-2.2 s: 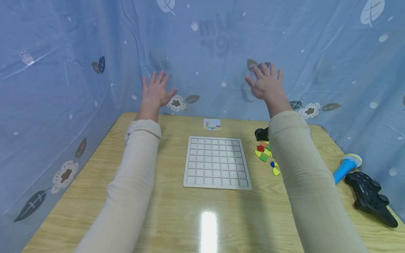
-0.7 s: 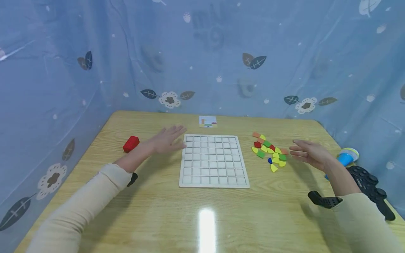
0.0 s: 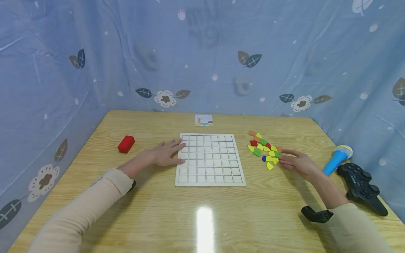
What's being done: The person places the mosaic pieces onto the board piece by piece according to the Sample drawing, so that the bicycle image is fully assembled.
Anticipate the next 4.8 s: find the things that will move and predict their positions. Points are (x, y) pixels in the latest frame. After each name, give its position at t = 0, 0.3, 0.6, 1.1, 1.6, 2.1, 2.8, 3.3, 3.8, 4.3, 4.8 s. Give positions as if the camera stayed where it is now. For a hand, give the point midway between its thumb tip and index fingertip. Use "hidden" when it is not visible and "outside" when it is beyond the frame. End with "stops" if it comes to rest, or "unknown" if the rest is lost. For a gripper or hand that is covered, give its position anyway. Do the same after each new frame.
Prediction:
yellow quarter-circle mosaic piece: (275, 161) (274, 160) (274, 160) (272, 158) (264, 148) (234, 143) (207, 146) (201, 148) stops
right hand: (284, 153) (277, 154) (274, 155) (272, 155) (265, 147) (236, 142) (209, 145) (203, 147) (202, 146) (205, 141) (233, 135)

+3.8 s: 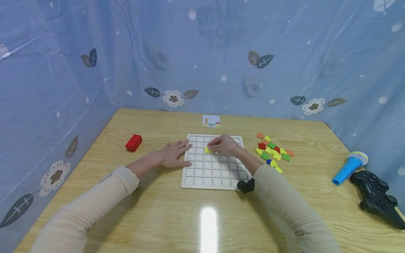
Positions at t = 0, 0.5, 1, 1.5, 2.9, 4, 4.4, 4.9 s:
orange square mosaic piece: (290, 153) (290, 153) (290, 153) hidden (291, 152) (261, 142) (240, 144) (215, 149)
right hand: (209, 148) (212, 143) (241, 137) (274, 134) (291, 149) (266, 140) (244, 143) (218, 147)

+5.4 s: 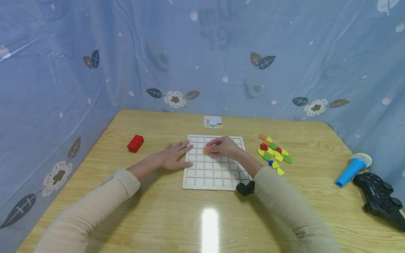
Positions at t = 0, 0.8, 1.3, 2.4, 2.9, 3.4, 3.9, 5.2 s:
right hand: (208, 148) (205, 149) (204, 149) (204, 148) (204, 148) (223, 140) (260, 130) (274, 131)

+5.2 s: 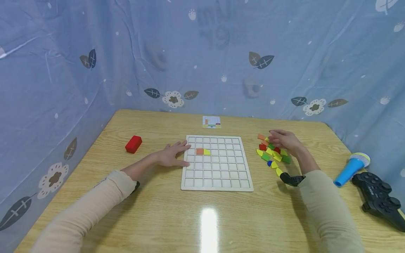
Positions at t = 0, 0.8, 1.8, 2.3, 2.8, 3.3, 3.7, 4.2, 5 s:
orange square mosaic piece: (266, 143) (265, 143) (264, 141) (246, 141) (228, 147) (214, 149) (206, 150) (203, 153) (199, 159)
right hand: (273, 131) (267, 140) (265, 139) (250, 139) (231, 144) (216, 147) (208, 148) (205, 151) (201, 153)

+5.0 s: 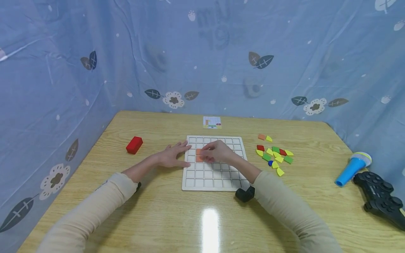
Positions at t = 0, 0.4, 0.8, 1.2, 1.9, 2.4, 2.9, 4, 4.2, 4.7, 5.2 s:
orange square mosaic piece: (262, 136) (262, 136) (262, 136) (262, 136) (262, 136) (260, 139) (259, 138) (257, 137) (255, 136) (245, 139) (236, 146)
right hand: (201, 153) (209, 153) (226, 148) (252, 130) (271, 125) (265, 133) (262, 135) (258, 136) (257, 135) (248, 138) (238, 145)

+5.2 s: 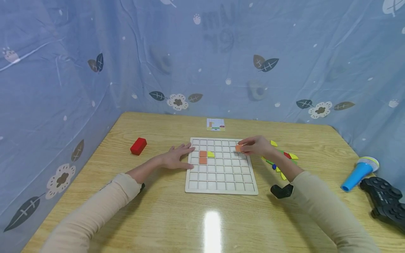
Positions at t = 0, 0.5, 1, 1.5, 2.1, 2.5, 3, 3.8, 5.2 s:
orange square mosaic piece: (239, 148) (227, 159) (215, 168) (206, 166) (203, 167) stops
right hand: (242, 147) (230, 158) (217, 166) (208, 165) (205, 166) (207, 163) (219, 162) (249, 152) (290, 165)

